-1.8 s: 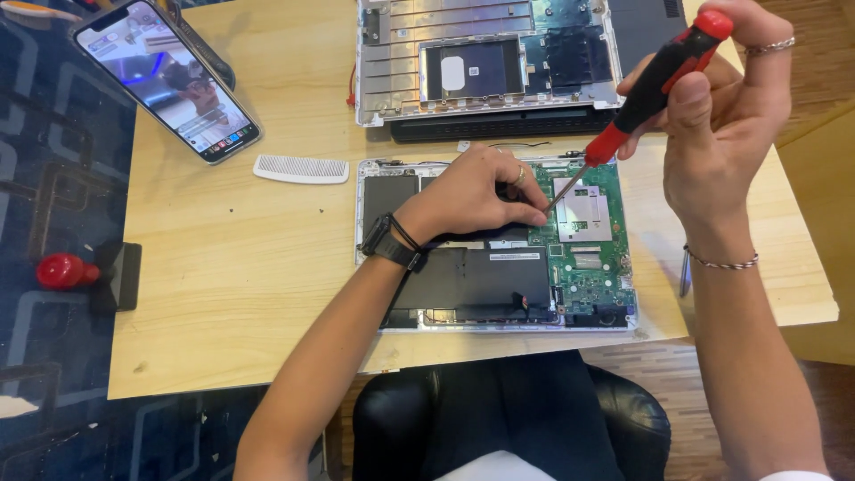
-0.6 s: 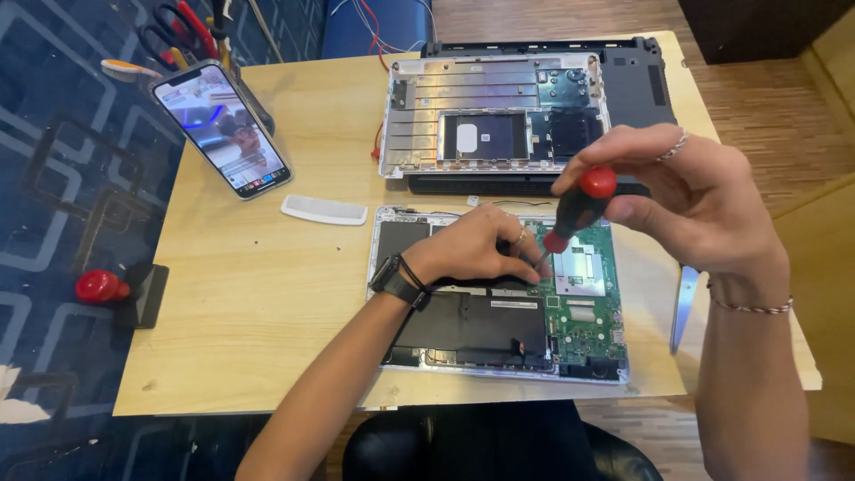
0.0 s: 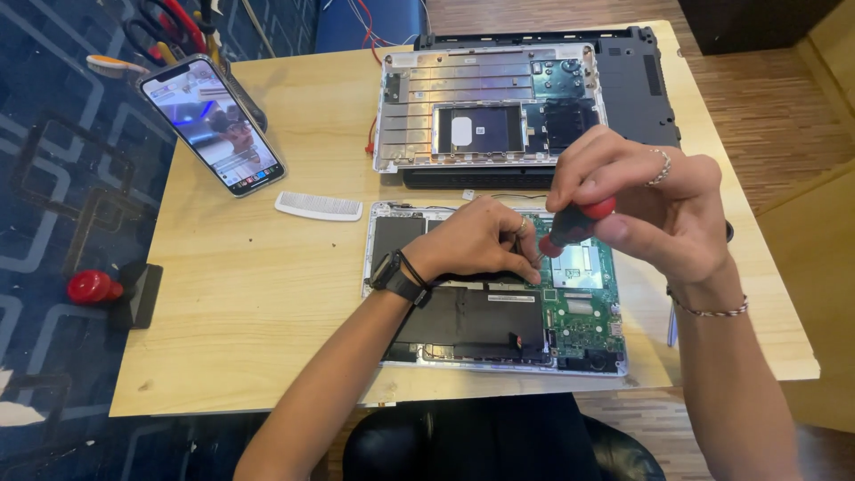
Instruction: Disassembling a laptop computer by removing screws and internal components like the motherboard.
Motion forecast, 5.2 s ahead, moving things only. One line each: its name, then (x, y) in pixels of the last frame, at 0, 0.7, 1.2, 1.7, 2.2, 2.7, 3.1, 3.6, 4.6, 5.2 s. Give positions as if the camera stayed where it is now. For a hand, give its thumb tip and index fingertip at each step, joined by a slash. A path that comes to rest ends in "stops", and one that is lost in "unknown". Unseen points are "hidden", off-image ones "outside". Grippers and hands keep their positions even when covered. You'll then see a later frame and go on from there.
red and black screwdriver: (572, 227) (582, 225) (580, 215) (590, 220) (591, 218) (587, 220) (586, 210) (590, 213) (665, 147) (682, 134)
left hand: (540, 283)/(532, 268) (549, 279)/(540, 270) (550, 280)/(546, 262) (557, 275)/(545, 263) (556, 267)/(553, 256) (563, 275)/(537, 259) (559, 268)/(547, 262) (552, 268)/(548, 259) (548, 247)/(558, 214) (541, 239)/(542, 229)
right hand: (596, 223)/(578, 199) (602, 246)/(605, 198) (610, 218)/(611, 182) (604, 230)/(593, 183) (607, 238)/(621, 178) (586, 235)/(609, 191) (607, 226)/(621, 167) (613, 226)/(630, 173) (743, 120)/(773, 58) (778, 100)/(816, 46)

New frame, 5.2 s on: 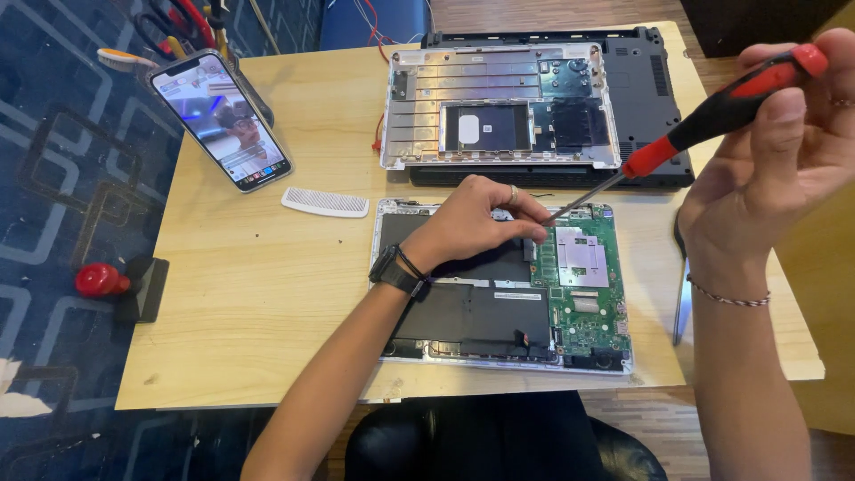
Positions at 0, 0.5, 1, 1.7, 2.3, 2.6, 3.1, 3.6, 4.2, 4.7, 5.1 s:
red and black screwdriver: (692, 131) (710, 127) (721, 129) (712, 132) (634, 134) (627, 137) (622, 140) (607, 147) (597, 161) (592, 154) (579, 151)
tiny dark screw: (546, 223) (534, 219) hidden hidden hidden hidden (357, 247) stops
left hand: (547, 236)/(548, 226) (534, 214)/(534, 218) (394, 155)/(367, 183) (311, 234)/(309, 229) (499, 192)/(505, 183) (511, 204)/(531, 189) (512, 203)/(525, 192) (583, 201)/(589, 200) (575, 207)/(567, 207) (578, 212)/(557, 207) (577, 208)/(542, 204)
right hand: (790, 97)/(828, 42) (817, 91)/(802, 67) (828, 92)/(829, 49) (813, 94)/(820, 50) (680, 106)/(717, 63) (669, 112)/(706, 70) (666, 113)/(702, 71) (641, 141)/(654, 94) (611, 164)/(634, 108) (608, 167)/(639, 104) (602, 140)/(616, 98)

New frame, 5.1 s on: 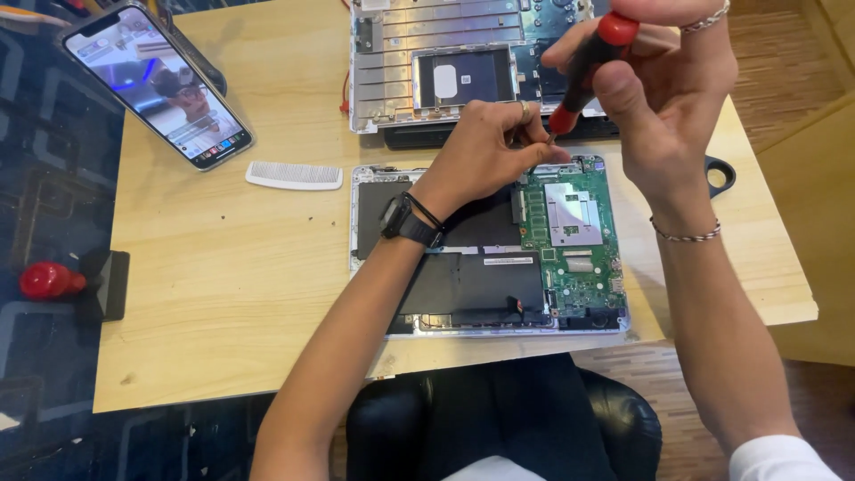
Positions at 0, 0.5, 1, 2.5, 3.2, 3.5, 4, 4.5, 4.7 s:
red and black screwdriver: (578, 91) (584, 94) (586, 91) (589, 85) (552, 55) (583, 80) (597, 80) (599, 80) (595, 72)
left hand: (572, 160)/(534, 158) (575, 165)/(529, 158) (552, 154)/(552, 147) (558, 165)/(547, 155) (557, 159)/(535, 158) (563, 162)/(541, 154) (561, 156)/(557, 150) (564, 155)/(562, 142) (561, 149)/(564, 141)
right hand: (607, 74)/(622, 21) (597, 86)/(603, 24) (599, 89)/(629, 16) (613, 72)/outside (505, 109)/outside (536, 32)/(616, 19) (571, 64)/(591, 29) (571, 54)/(607, 33) (568, 67)/(606, 18)

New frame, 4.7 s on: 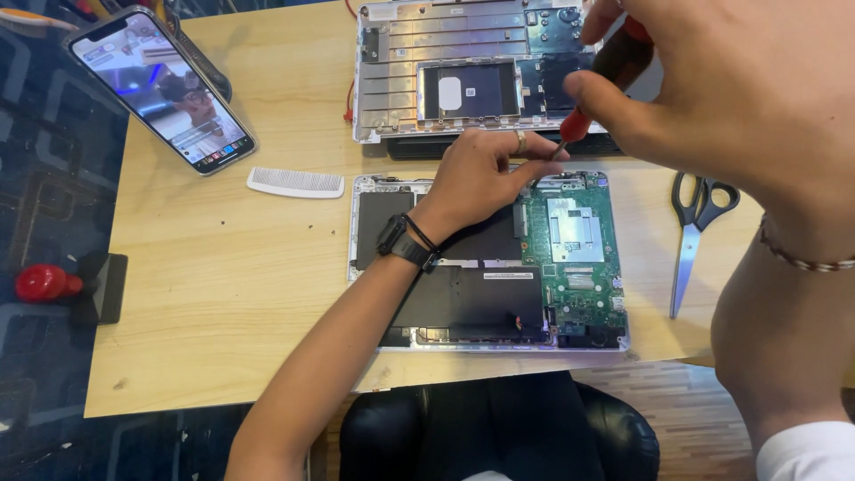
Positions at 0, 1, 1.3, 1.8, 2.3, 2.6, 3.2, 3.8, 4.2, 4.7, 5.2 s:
red and black screwdriver: (597, 94) (596, 96) (595, 99) (595, 98) (596, 95) (597, 102) (606, 95) (603, 101) (604, 101) (609, 98) (712, 61)
left hand: (562, 167)/(565, 159) (564, 168)/(555, 162) (563, 170)/(554, 165) (558, 170)/(568, 162) (560, 172)/(564, 167) (563, 177)/(556, 164) (557, 173)/(556, 166) (556, 176)/(551, 168) (559, 176)/(552, 167) (562, 175)/(555, 167) (550, 160)/(549, 143)
right hand: (570, 88)/(609, 41) (582, 79)/(619, 47) (583, 75)/(625, 42) (599, 81)/(604, 28) (583, 96)/(606, 21) (585, 81)/(620, 44) (581, 91)/(626, 28) (567, 85)/(633, 46) (567, 101)/(633, 51) (589, 80)/(646, 54) (721, 12)/outside

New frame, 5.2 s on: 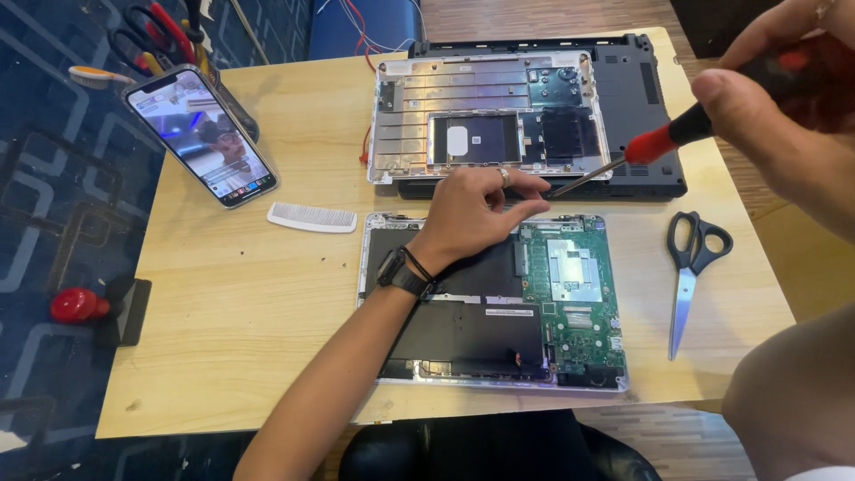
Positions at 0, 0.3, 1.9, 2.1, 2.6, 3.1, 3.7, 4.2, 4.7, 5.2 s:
red and black screwdriver: (688, 127) (676, 131) hidden hidden hidden (702, 138) (690, 166) (695, 207) (687, 206) (690, 199)
tiny dark screw: (546, 196) (548, 196) hidden hidden hidden (320, 268) stops
left hand: (548, 206)/(547, 191) (547, 202)/(543, 200) (312, 255)/(313, 248) (311, 256)/(311, 249) (435, 194)/(432, 193) (607, 218)/(609, 214) (601, 241)/(598, 242) (614, 284)/(611, 282) stops

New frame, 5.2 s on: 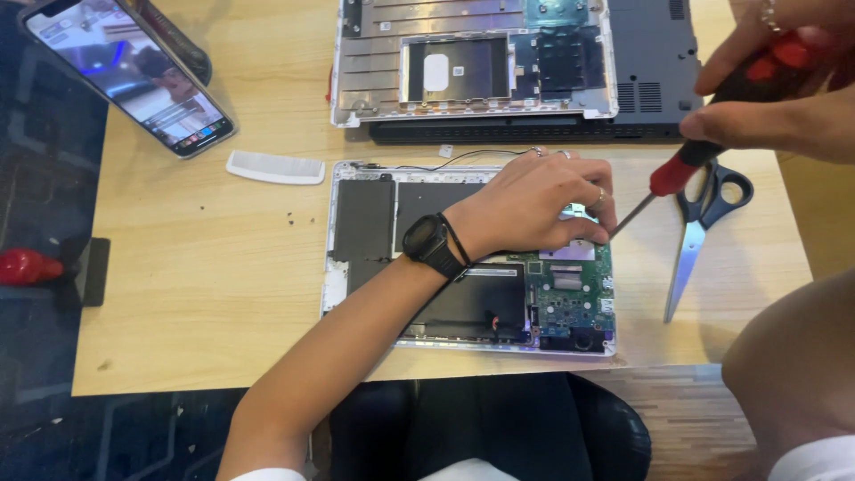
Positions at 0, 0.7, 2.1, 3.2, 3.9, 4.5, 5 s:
red and black screwdriver: (708, 140) (715, 202) (720, 216) (718, 243) (711, 266) (729, 248) (697, 205)
left hand: (609, 241)/(603, 236) (611, 249)/(606, 247) (622, 264)/(631, 263) (634, 277)/(612, 251) (633, 278)/(629, 258) (628, 263)/(621, 253) (633, 264)/(648, 256)
right hand: (687, 137)/(706, 85) (652, 163)/(727, 172) (729, 179)/(736, 151) (731, 229)/(700, 152) (702, 223)/(692, 164) (717, 243)/(725, 124) (720, 205)/(714, 128)

